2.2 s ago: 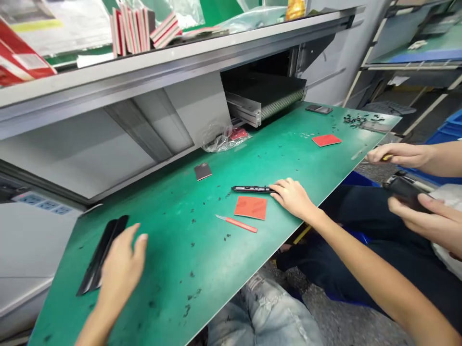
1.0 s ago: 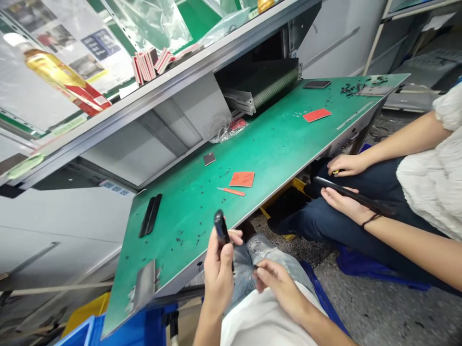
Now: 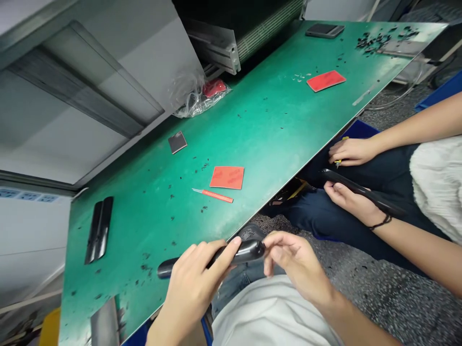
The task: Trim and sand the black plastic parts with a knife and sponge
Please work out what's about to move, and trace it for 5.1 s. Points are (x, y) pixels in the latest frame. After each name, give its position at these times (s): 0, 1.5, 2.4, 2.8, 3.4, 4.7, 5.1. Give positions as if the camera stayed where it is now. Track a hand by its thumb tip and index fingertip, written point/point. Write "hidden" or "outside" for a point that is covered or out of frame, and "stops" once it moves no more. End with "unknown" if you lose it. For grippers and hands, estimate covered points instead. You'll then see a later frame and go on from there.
long glossy black plastic part: (212, 259) (157, 257) (167, 239) (170, 239) (172, 239) (167, 250) (152, 262)
red-handled craft knife: (214, 195) (214, 203) (221, 269) (217, 260) (221, 258) (209, 267) (203, 285)
left hand: (225, 260)/(237, 241) (138, 252)/(161, 234) (152, 233)/(168, 217) (156, 234)/(176, 214) (158, 231)/(175, 214) (159, 232)/(168, 240) (175, 290)/(162, 279)
right hand: (267, 245)/(264, 248) (219, 192)/(218, 194) (208, 274)/(203, 285) outside/(209, 279) (178, 327)/(211, 276) (169, 308)/(197, 280) (158, 339)/(183, 306)

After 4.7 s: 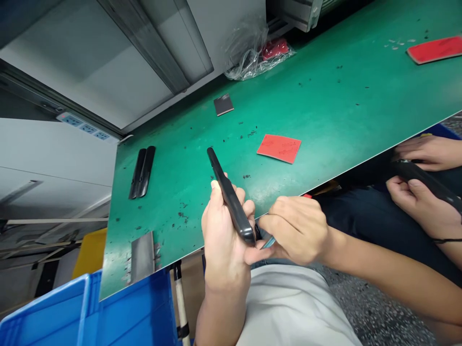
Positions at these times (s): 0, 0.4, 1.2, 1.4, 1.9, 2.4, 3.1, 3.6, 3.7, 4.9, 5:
long glossy black plastic part: (230, 196) (237, 195) (240, 230) (253, 281) (275, 288) (265, 274) (264, 269) (259, 290) (258, 289) hidden hidden
red-handled craft knife: (287, 222) (305, 234) (315, 247) (335, 268) (326, 259) (325, 257) (322, 247) (312, 231) (312, 231) (307, 244) (305, 248)
left hand: (221, 177)/(235, 185) (245, 234)/(262, 212) (243, 251)/(267, 229) (249, 275)/(260, 243) (273, 299)/(280, 269) (267, 288)/(267, 250) (274, 293)/(263, 234) (244, 255)/(249, 220) (244, 255)/(248, 220) unknown
right hand: (246, 248)/(264, 233) (271, 270)/(268, 250) (260, 283)/(291, 267) (333, 321)/(277, 268) outside/(296, 278) (270, 305)/(301, 278) (276, 294)/(303, 268) (266, 293)/(290, 248) (266, 291)/(290, 247) (268, 289)/(282, 261) (267, 294)/(282, 266)

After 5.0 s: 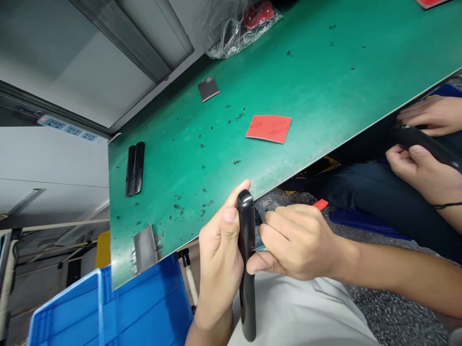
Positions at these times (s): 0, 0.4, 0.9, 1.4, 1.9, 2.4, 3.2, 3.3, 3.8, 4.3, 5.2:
long glossy black plastic part: hidden hidden (244, 248) (238, 230) (213, 213) (204, 229) (211, 261) (211, 261) (215, 265) (228, 278) (242, 279)
red-handled craft knife: (291, 225) (287, 234) (284, 238) (282, 254) (274, 273) (291, 266) (285, 255) (286, 255) (292, 260) (293, 256) (297, 254)
right hand: (248, 273)/(270, 245) (245, 282)/(269, 252) (248, 292)/(271, 262) (245, 324)/(273, 275) (241, 296)/(270, 295) (259, 273)/(251, 254) outside/(274, 278) outside/(277, 278) (249, 307)/(288, 286) (250, 338)/(284, 278) (251, 293)/(286, 278)

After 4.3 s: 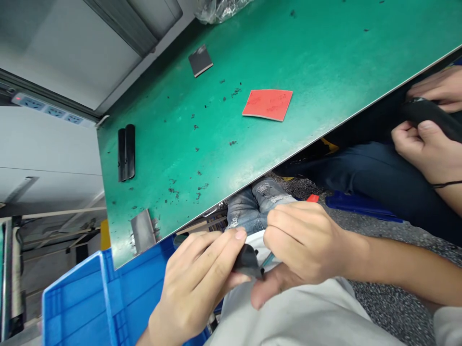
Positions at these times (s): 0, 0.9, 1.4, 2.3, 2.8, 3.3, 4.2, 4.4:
long glossy black plastic part: (222, 256) (237, 256) (218, 253) (242, 255) (242, 255) (246, 255) stops
red-handled craft knife: (289, 233) (294, 231) (287, 231) (290, 234) (288, 236) (292, 237) (294, 213) (295, 212)
left hand: (241, 272)/(244, 235) (248, 280)/(246, 233) (239, 269)/(248, 240) (254, 278)/(252, 234) (250, 274)/(252, 235) (253, 273)/(253, 232) (245, 245)/(260, 218) (242, 243)/(257, 217)
right hand: (244, 310)/(280, 254) (246, 268)/(282, 254) (261, 301)/(277, 246) (267, 252)/(282, 255) (256, 277)/(275, 254) (256, 261)/(285, 259) (247, 262)/(284, 232) (247, 256)/(284, 233)

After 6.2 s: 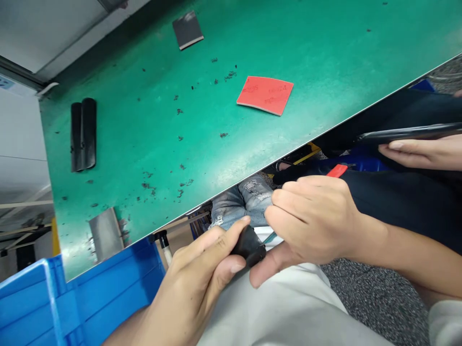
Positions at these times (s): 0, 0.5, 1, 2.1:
long glossy black plastic part: (244, 253) (232, 259) hidden (235, 254)
red-handled craft knife: (304, 205) (289, 211) (290, 206) (287, 211)
left hand: (238, 257)/(252, 217) (228, 239)/(243, 207) unknown
right hand: (241, 275)/(289, 232) (238, 258)/(277, 227) (233, 252)/(273, 221) (231, 253)/(266, 226)

